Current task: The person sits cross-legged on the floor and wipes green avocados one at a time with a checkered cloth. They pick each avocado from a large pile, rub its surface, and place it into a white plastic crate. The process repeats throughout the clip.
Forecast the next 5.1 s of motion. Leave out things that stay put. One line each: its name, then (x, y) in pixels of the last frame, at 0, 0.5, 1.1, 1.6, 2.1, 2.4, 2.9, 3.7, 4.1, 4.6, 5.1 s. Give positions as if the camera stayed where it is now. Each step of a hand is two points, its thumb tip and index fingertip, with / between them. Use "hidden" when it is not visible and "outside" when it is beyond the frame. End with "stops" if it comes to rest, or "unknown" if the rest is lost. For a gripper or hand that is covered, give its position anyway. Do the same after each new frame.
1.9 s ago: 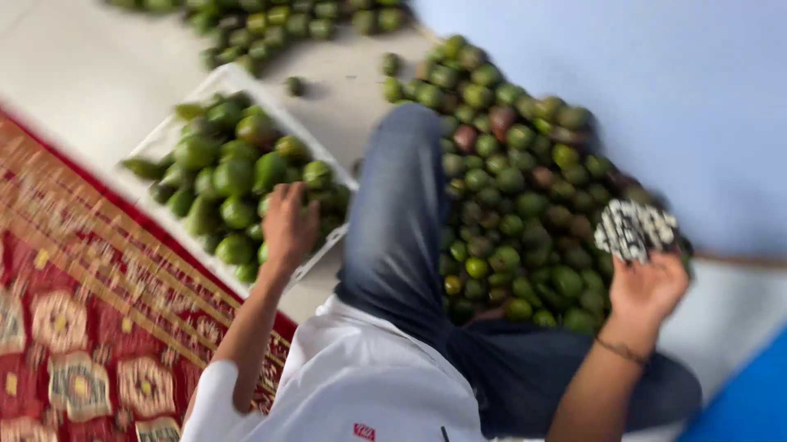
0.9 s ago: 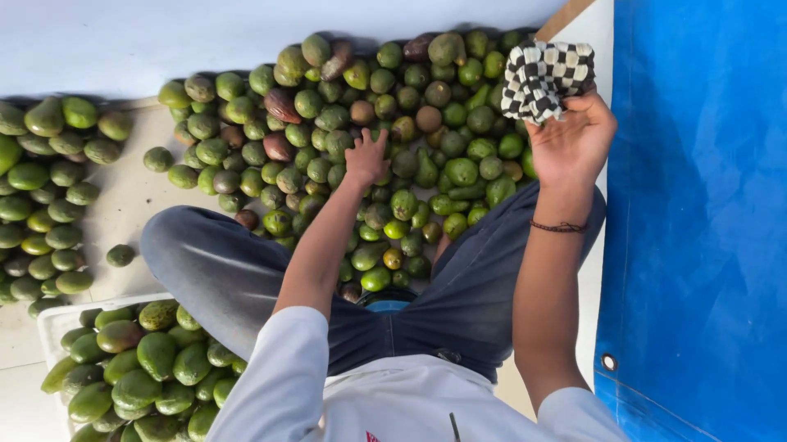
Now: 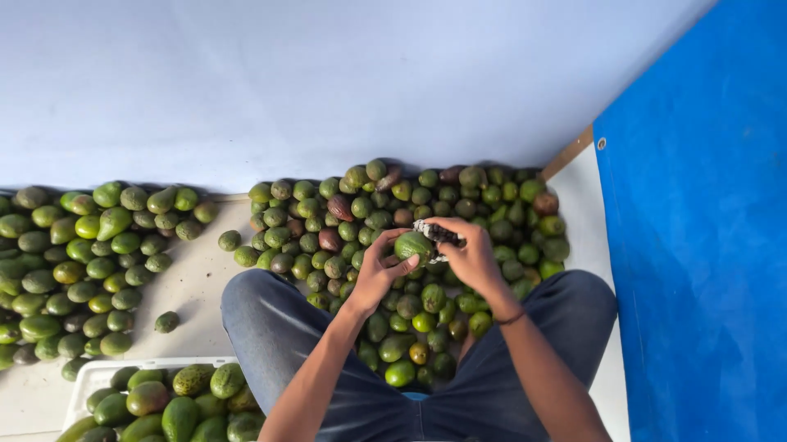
black-and-white checkered cloth: (437, 236) (413, 231) (410, 226) (404, 235) (408, 224) (406, 230) (407, 221) (412, 228) (423, 239) (411, 231) (408, 231)
green avocado: (413, 248) (399, 245) (402, 249) (392, 246) (396, 246) (387, 239) (393, 240) (402, 246) (399, 238) (395, 242) (392, 240)
left hand: (420, 256)/(411, 231) (409, 259)/(394, 230) (406, 254)/(395, 221) (375, 230)/(390, 227) (373, 228)/(389, 229) (366, 229)/(381, 230) (387, 238)/(388, 227) (397, 245)/(398, 225) (379, 234)/(394, 221) (380, 231)/(402, 230) (388, 237)/(396, 231)
right hand: (436, 246)/(423, 220) (435, 249)/(406, 235) (435, 245)/(406, 227) (423, 255)/(393, 243) (425, 243)/(405, 223) (420, 250)/(395, 235) (425, 244)/(400, 226) (427, 244)/(407, 220) (427, 248)/(419, 220) (425, 252)/(406, 228) (419, 257)/(392, 244)

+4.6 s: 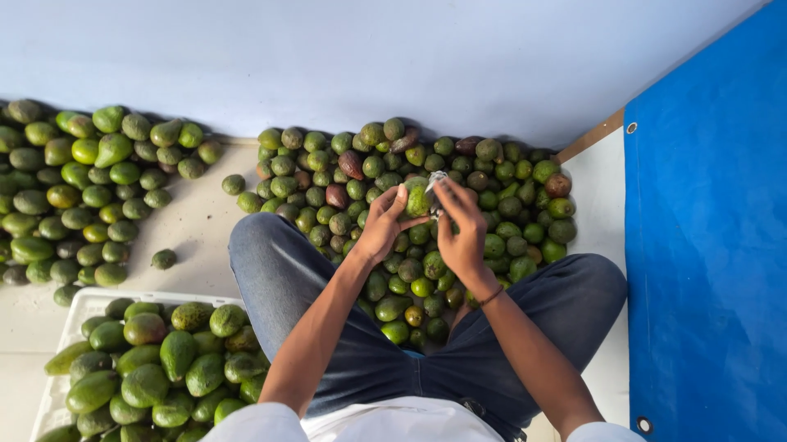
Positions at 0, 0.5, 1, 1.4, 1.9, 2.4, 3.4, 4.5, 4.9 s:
black-and-white checkered cloth: (437, 187) (433, 187) (433, 182) (433, 205) (442, 199) (439, 193) (444, 178) (437, 183) (434, 193)
left hand: (407, 182)/(425, 186) (411, 191)/(416, 187) (405, 187)/(412, 184) (405, 184)/(403, 174) (413, 193)/(410, 180) (409, 191)/(410, 186) (405, 190)/(417, 186) (408, 188)/(421, 190) (410, 190)/(412, 189)
right hand: (447, 210)/(433, 182) (440, 215)/(416, 197) (437, 210)/(416, 194) (440, 213)/(439, 187) (446, 208)/(446, 183) (445, 212)/(434, 191) (450, 204)/(434, 184) (438, 213)/(421, 199) (445, 213)/(426, 194)

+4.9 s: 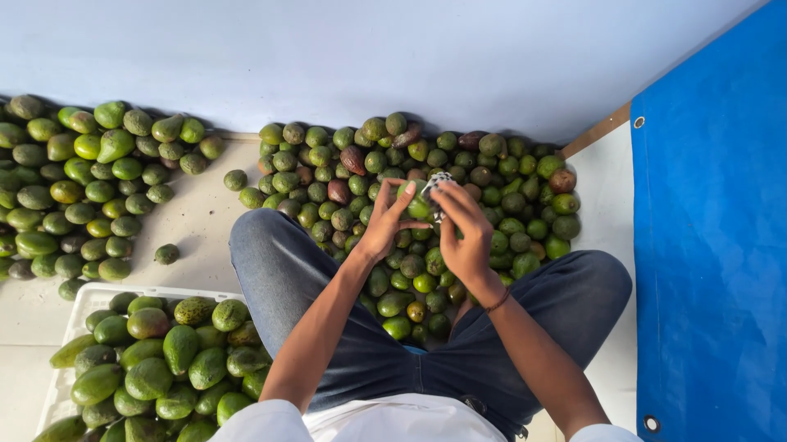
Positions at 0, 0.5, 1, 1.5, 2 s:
black-and-white checkered cloth: (437, 189) (434, 191) (426, 190) (419, 189) (430, 182)
left hand: (413, 185)/(415, 185) (409, 181)/(421, 187) (408, 182)/(417, 192) (402, 180)/(405, 194) (399, 177)/(410, 180)
right hand: (448, 209)/(429, 190) (434, 216)/(413, 203) (439, 210)/(416, 196) (430, 212)/(411, 190) (438, 205)/(425, 181)

